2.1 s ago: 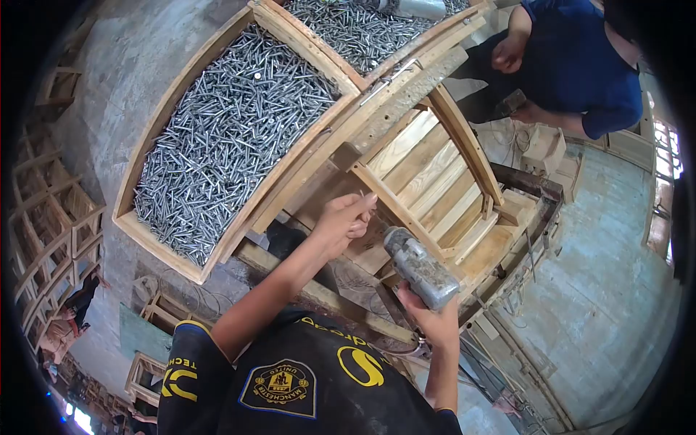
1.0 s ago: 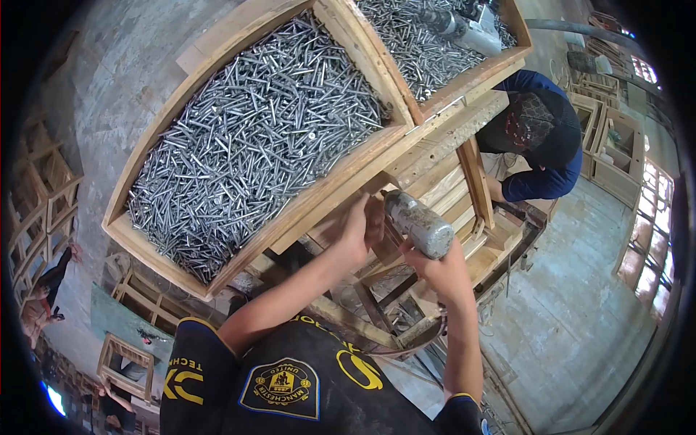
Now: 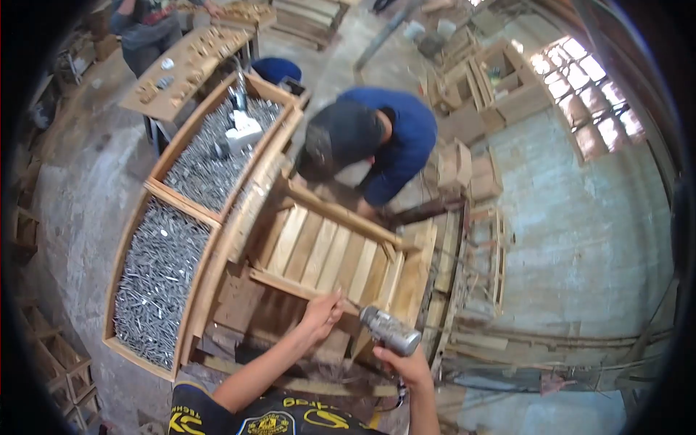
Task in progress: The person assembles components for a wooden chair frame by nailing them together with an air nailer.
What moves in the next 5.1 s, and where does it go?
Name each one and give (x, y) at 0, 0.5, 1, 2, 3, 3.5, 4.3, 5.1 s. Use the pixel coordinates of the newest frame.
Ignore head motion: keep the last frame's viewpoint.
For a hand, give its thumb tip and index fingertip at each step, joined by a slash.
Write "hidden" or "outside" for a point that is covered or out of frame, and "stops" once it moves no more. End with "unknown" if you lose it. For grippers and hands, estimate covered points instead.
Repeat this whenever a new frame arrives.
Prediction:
silver pneumatic driver gun: (390, 331) (434, 271) (431, 239) (420, 237) (423, 237) (416, 345) (358, 358) (385, 312)
left hand: (338, 293)/(340, 301) (400, 252)/(404, 257) (397, 239)/(403, 241) (190, 265)/(174, 256) (155, 282)/(149, 274) (179, 309)/(170, 305) (139, 315)/(142, 320) (340, 258)/(345, 267)
right hand: (375, 349)/(380, 340) (424, 289)/(425, 279) (427, 257)/(426, 253) (416, 256)/(416, 254) (418, 256)/(417, 256) (403, 365)/(407, 351) (346, 384)/(349, 368) (372, 335)/(374, 323)

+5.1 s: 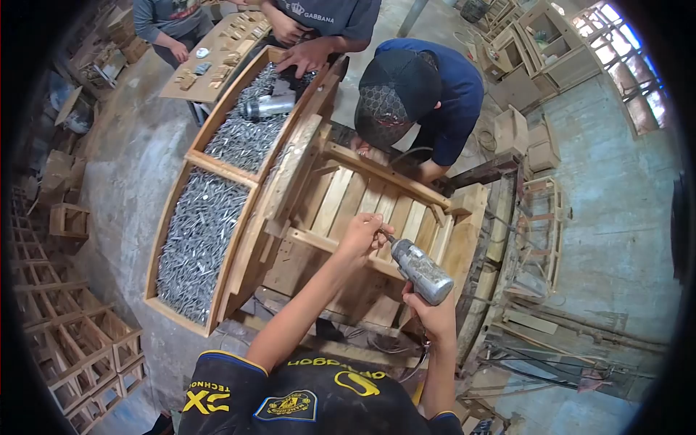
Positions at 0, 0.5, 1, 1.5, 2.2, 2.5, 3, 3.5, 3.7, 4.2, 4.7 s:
silver pneumatic driver gun: (422, 272) (429, 195) (413, 161) (414, 181) (379, 216) (399, 189) (376, 142) (351, 122) (345, 121) (347, 151) (402, 355)
left hand: (379, 215)/(384, 224) (399, 177)/(407, 181) (353, 203)/(356, 207) (215, 240)/(209, 238) (267, 212)/(276, 211) (343, 173)/(350, 176) (340, 146)/(345, 153) (336, 145)/(341, 140) (340, 158)/(346, 153) (229, 158)/(228, 156) (254, 149)/(251, 131)
right hand: (406, 297)/(410, 284) (424, 213)/(427, 208) (417, 184)/(415, 177) (411, 212)/(410, 201) (373, 255)/(370, 223) (396, 229)/(390, 204) (382, 170)/(375, 157) (362, 144)/(359, 139) (359, 144)/(355, 143) (348, 180)/(347, 177) (385, 374)/(391, 364)

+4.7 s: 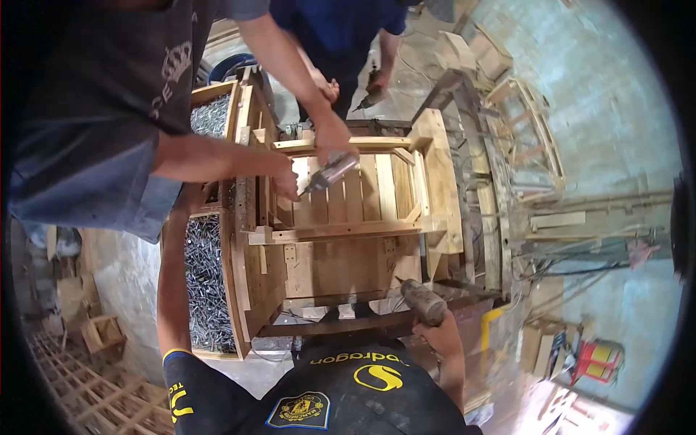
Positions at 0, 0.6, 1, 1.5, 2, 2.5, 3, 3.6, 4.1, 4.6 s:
silver pneumatic driver gun: (423, 301) (438, 312) (428, 308) (433, 216) (426, 152) (420, 192) stops
left hand: (211, 182)/(203, 170) (173, 166)/(181, 160) (166, 167)/(177, 159) (172, 229)/(182, 234) (308, 238)/(316, 243) (389, 155)/(390, 164) (408, 158)/(412, 166) stops
right hand: (414, 327)/(416, 315) (425, 335)/(429, 325) (417, 331)/(420, 318) (418, 235)/(421, 224) (417, 168)/(419, 169) (404, 202)/(406, 197) (400, 195)/(404, 191) (398, 199)/(402, 194) (396, 198)/(399, 194) (401, 196)/(403, 191)

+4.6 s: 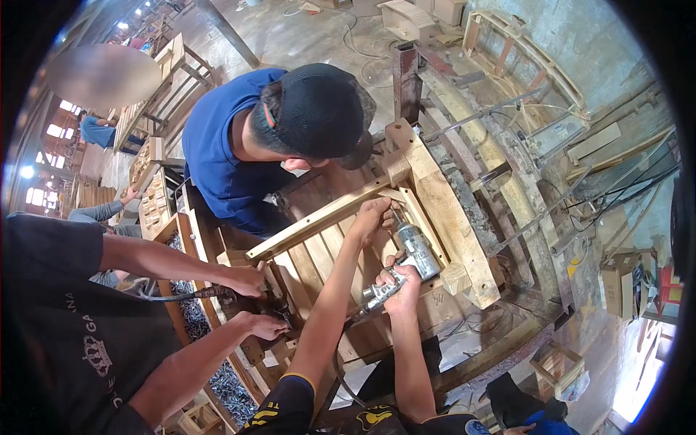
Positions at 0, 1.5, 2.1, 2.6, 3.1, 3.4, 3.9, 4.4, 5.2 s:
silver pneumatic driver gun: (416, 251) (367, 269) (360, 257) (354, 253) (351, 231) (352, 229) (358, 289) (361, 321) (377, 307)
left hand: (389, 198)/(397, 207) (365, 210)/(368, 216) (394, 205)/(388, 210) (389, 204)/(389, 207) (329, 203)/(334, 198) (317, 202)/(321, 197) (350, 227)/(360, 230) (398, 251)/(385, 259) (423, 264)/(417, 265)
right hand: (398, 267)/(399, 256) (376, 304)/(385, 268) (371, 292)/(380, 260) (360, 281)/(372, 253) (343, 262)/(363, 237) (347, 261)/(363, 237) (363, 322)/(377, 290) (375, 355)/(382, 321) (366, 331)/(384, 308)

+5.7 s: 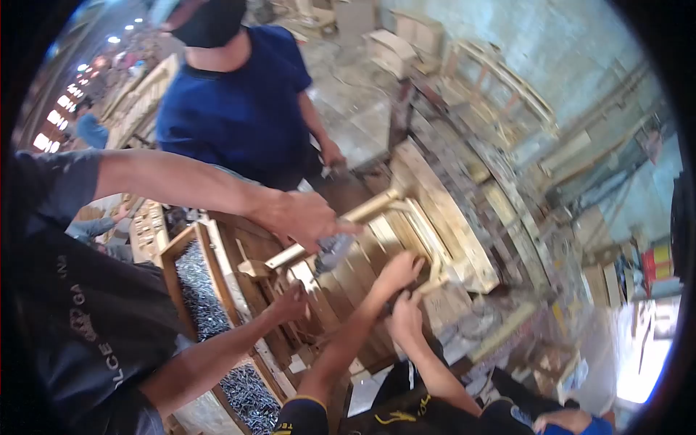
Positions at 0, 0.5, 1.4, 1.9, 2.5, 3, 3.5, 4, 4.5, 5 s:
silver pneumatic driver gun: (394, 302) (401, 285) (455, 337) (501, 313) (478, 226) (422, 221) (408, 231) (409, 238) (430, 210) (530, 250)
left hand: (420, 260)/(416, 261) (367, 262)/(371, 267) (413, 348)/(421, 343) (438, 306)/(449, 310) (428, 257)/(439, 256) (432, 260)/(430, 260) (395, 273)/(399, 266) (358, 285)/(357, 278) (269, 411)/(270, 401) (238, 391)/(239, 389)
right hand: (386, 316)/(404, 298) (394, 312)/(405, 296) (471, 382)/(470, 353) (509, 347)/(504, 329) (480, 238)/(477, 199) (433, 223)/(400, 194) (416, 230)/(393, 210) (414, 234)/(388, 215) (453, 235)/(431, 184) (541, 276)/(554, 231)

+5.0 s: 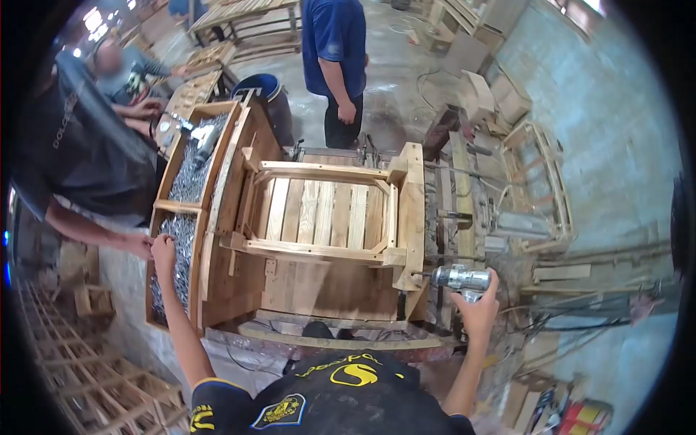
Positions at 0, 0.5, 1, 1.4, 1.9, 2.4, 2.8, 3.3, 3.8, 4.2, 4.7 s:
silver pneumatic driver gun: (462, 279) (451, 277) (453, 269) (430, 288) (434, 287) (434, 287) (434, 287) (434, 287) (434, 287) (434, 287) hidden
left hand: (172, 232)/(173, 233) (188, 177)/(186, 169) (299, 225)/(301, 223) (306, 227)/(301, 227) (308, 224)/(305, 227) (307, 224)/(304, 230) (308, 226)/(304, 231) (305, 224)/(302, 229) (303, 225)/(303, 228) (302, 225)/(302, 228) (267, 264)/(273, 261)
right hand: (456, 295)/(489, 267) (452, 299)/(477, 261) (454, 288)/(477, 249) (429, 304)/(443, 273) (468, 225)/(465, 209) (461, 131)/(471, 124) (464, 123)/(475, 115) (465, 124)/(472, 115) (465, 123)/(471, 120) (455, 140)/(465, 136) (304, 157)/(318, 159)

